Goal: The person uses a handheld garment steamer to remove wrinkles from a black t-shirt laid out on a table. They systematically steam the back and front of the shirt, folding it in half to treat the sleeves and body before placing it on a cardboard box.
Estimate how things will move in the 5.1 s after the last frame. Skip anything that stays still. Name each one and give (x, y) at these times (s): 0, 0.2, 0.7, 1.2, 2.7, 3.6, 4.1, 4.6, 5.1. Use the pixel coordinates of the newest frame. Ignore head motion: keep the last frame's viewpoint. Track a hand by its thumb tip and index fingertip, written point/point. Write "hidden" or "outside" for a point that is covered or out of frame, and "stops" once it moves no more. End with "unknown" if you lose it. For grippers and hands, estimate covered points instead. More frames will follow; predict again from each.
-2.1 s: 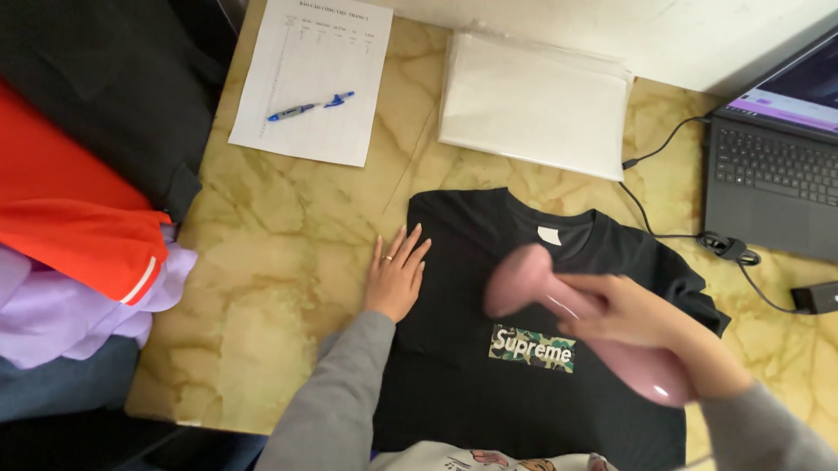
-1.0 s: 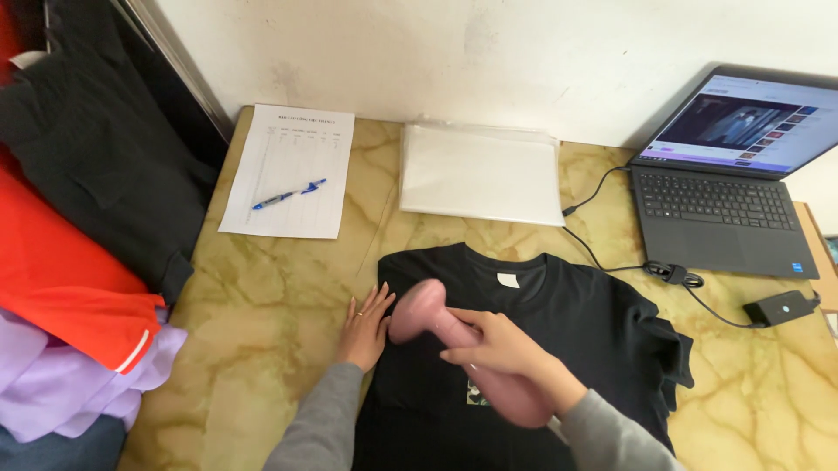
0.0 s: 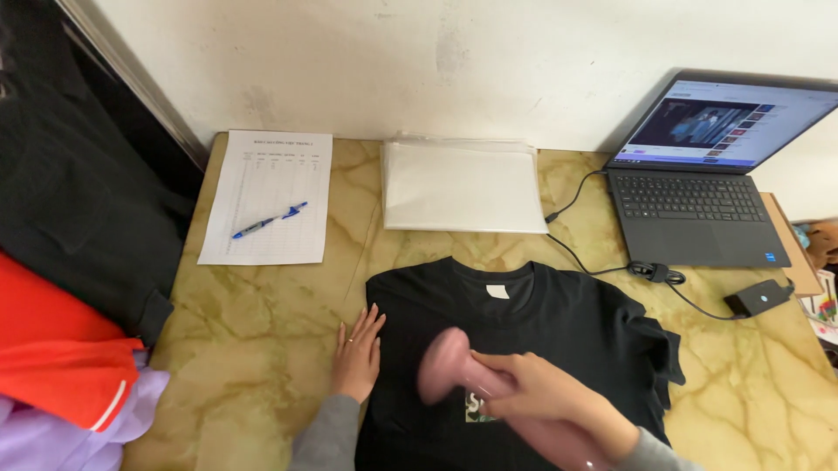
pink handheld garment steamer: (508, 396) (493, 388) (518, 407) (464, 381) (426, 322) (538, 367) (463, 376) (511, 414) (545, 436)
left hand: (376, 339)/(385, 315) (377, 340)/(386, 315) (385, 341)/(385, 315) (371, 327)/(383, 316) (360, 348)/(345, 318) (378, 345)/(383, 320) (371, 345)/(377, 321) stops
right hand: (487, 409)/(461, 364) (470, 400)/(457, 344) (501, 427)/(475, 371) (434, 393)/(424, 341) (404, 335)/(397, 290) (519, 377)/(496, 335) (441, 396)/(426, 341) (495, 445)/(467, 383) (524, 466)/(498, 399)

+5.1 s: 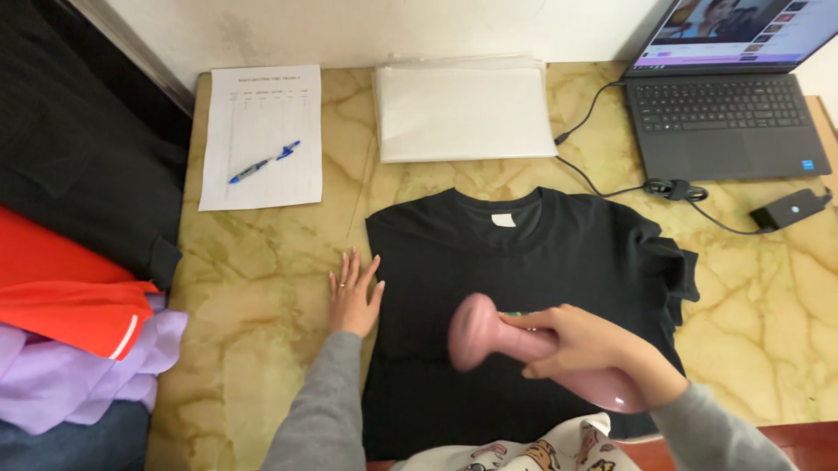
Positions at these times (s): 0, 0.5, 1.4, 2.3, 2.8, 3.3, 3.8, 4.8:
pink handheld garment steamer: (545, 351) (511, 320) (479, 310) (434, 352) (402, 380) (419, 317) (481, 329) (492, 338)
left hand: (382, 284)/(379, 257) (407, 294)/(405, 264) (455, 321)/(460, 312) (457, 352)/(447, 339) (425, 390)/(419, 375) (439, 324)/(434, 311) (516, 333)/(502, 313) (770, 269)/(754, 259)
right hand: (522, 378)/(498, 320) (483, 328)/(481, 273) (456, 309)/(466, 259) (613, 369)/(638, 346) (583, 396)/(603, 375) (598, 405)/(603, 385) outside/(789, 453) outside

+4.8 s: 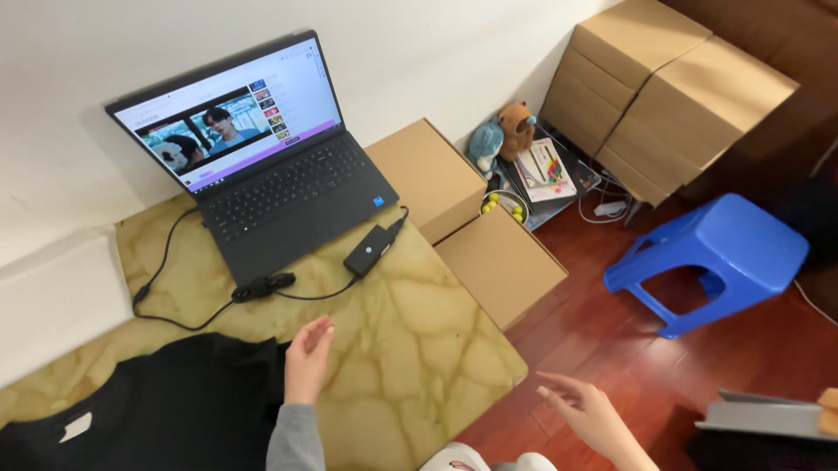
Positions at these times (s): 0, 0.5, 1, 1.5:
left hand: (331, 327)/(330, 318) (372, 312)/(364, 306) (442, 373)/(426, 370) (440, 452)/(418, 443)
right hand: (542, 391)/(536, 375) (565, 310)/(554, 301) (612, 270)/(596, 263) (589, 293)/(571, 287)

